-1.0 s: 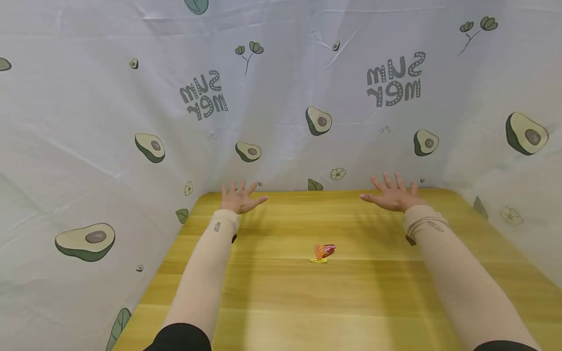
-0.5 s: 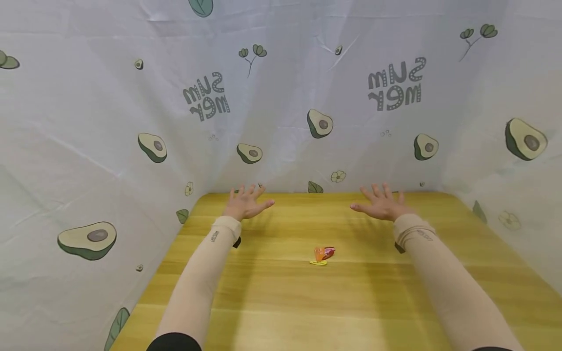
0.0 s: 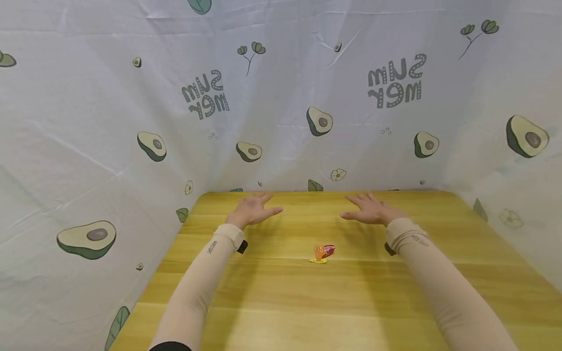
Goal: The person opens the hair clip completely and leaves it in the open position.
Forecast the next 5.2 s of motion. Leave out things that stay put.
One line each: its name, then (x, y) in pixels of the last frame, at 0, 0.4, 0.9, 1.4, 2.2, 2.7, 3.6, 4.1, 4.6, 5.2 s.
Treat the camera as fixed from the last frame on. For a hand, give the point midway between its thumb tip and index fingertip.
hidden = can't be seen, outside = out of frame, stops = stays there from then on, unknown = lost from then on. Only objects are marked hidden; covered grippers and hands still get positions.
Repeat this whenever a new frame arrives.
orange snap hair clip: (317, 253) (317, 253) (317, 253) (317, 253) (314, 248) (315, 249) (315, 249) (315, 244) (314, 239) (313, 235)
left hand: (288, 201) (295, 215) (304, 230) (317, 247) (320, 255) (321, 257) (319, 254) (313, 248) (316, 244) (319, 238)
right hand: (356, 205) (343, 214) (330, 226) (328, 234) (325, 241) (325, 246) unknown

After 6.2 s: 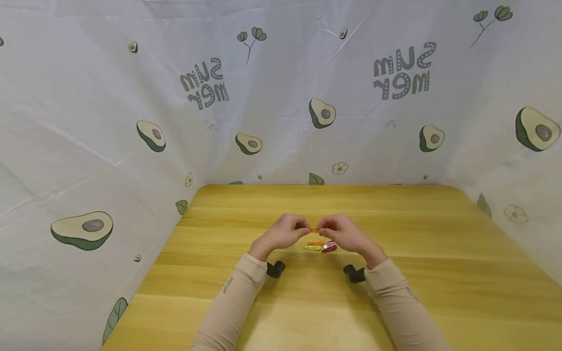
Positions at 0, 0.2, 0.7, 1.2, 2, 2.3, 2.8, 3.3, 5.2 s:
orange snap hair clip: (313, 230) (315, 230) (316, 230) (315, 230) (315, 239) (315, 241) (314, 245) (314, 251) (314, 261)
left hand: (320, 234) (321, 233) (322, 233) (322, 233) (322, 243) (322, 246) (321, 250) (320, 256) (319, 269)
right hand: (329, 234) (330, 234) (331, 233) (330, 235) (331, 241) (331, 244) (331, 249) (331, 254) unknown

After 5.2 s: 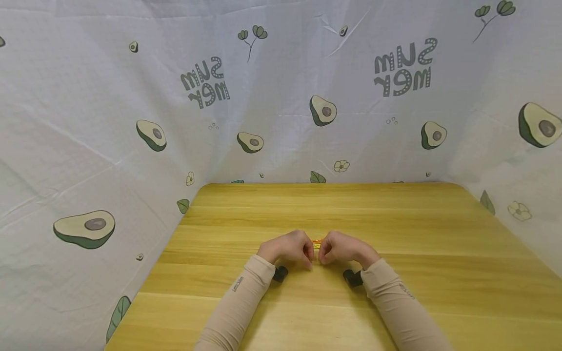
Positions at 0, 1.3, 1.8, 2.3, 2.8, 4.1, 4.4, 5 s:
left hand: (321, 267) (322, 267) (320, 251) (321, 245) stops

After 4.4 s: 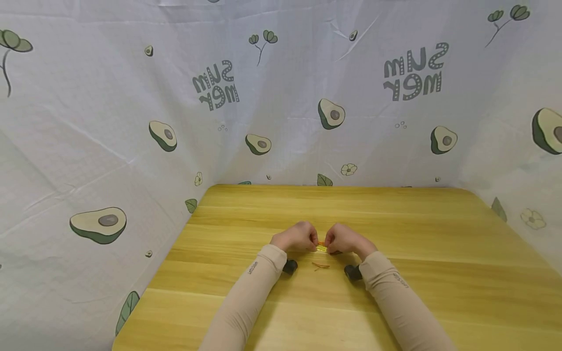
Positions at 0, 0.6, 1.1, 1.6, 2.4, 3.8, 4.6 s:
left hand: (326, 250) (328, 249) (329, 250) (331, 249) (331, 252) (330, 253) (328, 263)

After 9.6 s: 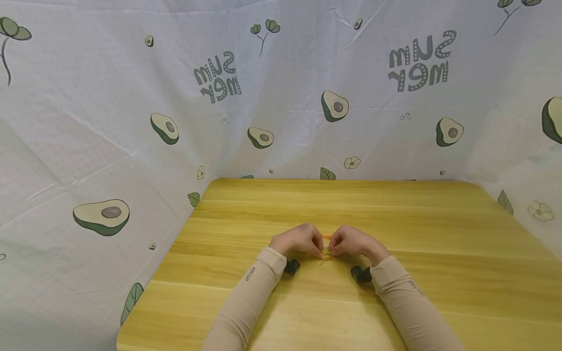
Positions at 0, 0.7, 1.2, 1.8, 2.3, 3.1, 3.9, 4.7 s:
left hand: (332, 257) (330, 244) (330, 235) (331, 237) stops
right hand: (343, 254) (347, 242) (345, 235) (344, 238) stops

